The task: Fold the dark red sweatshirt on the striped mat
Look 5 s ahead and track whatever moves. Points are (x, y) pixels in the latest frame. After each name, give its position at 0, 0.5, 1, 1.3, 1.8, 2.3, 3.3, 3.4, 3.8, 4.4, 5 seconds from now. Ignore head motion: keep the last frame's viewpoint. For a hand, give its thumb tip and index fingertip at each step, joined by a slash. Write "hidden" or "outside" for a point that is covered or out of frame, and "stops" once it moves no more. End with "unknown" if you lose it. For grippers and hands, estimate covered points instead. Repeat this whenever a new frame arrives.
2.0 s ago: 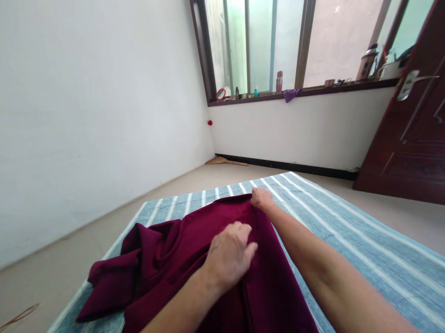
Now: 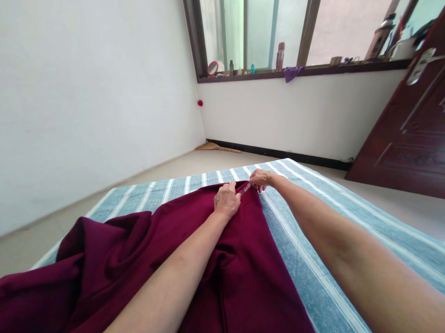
dark red sweatshirt: (184, 264) (182, 264) (182, 264) (183, 262) (183, 264) (188, 270) (178, 330) outside outside outside outside
left hand: (239, 193)/(237, 186) (255, 209)/(254, 200) (260, 213)/(256, 196) (260, 212)/(257, 196) (261, 211)/(256, 196) (256, 215)/(255, 199) outside/(121, 323) outside/(101, 328) outside outside outside
right hand: (251, 187)/(251, 189) (247, 185)/(251, 186) (252, 190)/(253, 186) (251, 189)/(254, 189) (250, 189)/(254, 189) (249, 193)/(245, 192) (233, 215)/(243, 204) stops

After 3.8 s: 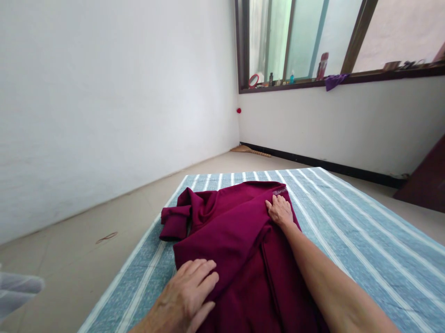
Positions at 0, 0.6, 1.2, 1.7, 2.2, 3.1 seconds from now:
left hand: (210, 293)/(221, 278) (187, 240)/(185, 242) (188, 211)/(175, 214) (197, 208)/(186, 212) (198, 199)/(186, 202) (186, 240)/(179, 238)
right hand: (267, 202)/(274, 196) (267, 202)/(274, 196) (266, 200)/(274, 195) (261, 233)/(258, 229) (261, 239)/(262, 244) (279, 241)/(272, 241)

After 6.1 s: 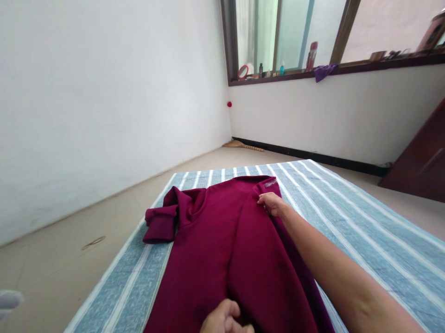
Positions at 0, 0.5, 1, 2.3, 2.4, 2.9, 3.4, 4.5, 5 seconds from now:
dark red sweatshirt: (228, 252) (229, 251) (230, 258) (228, 291) (228, 302) (226, 287) (227, 278) (224, 302) (219, 286)
right hand: (254, 196)/(254, 199) (253, 187)/(253, 189) (257, 187)/(257, 190) (242, 224)/(247, 216) (243, 224)/(247, 215) (250, 265)/(255, 246) (252, 287)/(258, 264) (253, 294)/(256, 265) (254, 299)/(254, 269)

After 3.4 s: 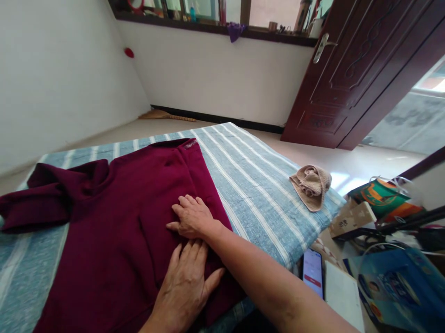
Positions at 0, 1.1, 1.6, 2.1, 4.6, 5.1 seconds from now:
dark red sweatshirt: (136, 229) (136, 247) (136, 243) (141, 246) (148, 237) (154, 253)
left hand: (220, 269)/(212, 239) (221, 303)/(209, 269) unknown
right hand: (163, 226)/(172, 212) (165, 230)/(170, 213) (169, 234)/(171, 217) (172, 235)/(175, 219) (223, 235)/(229, 225) (223, 244)/(227, 232)

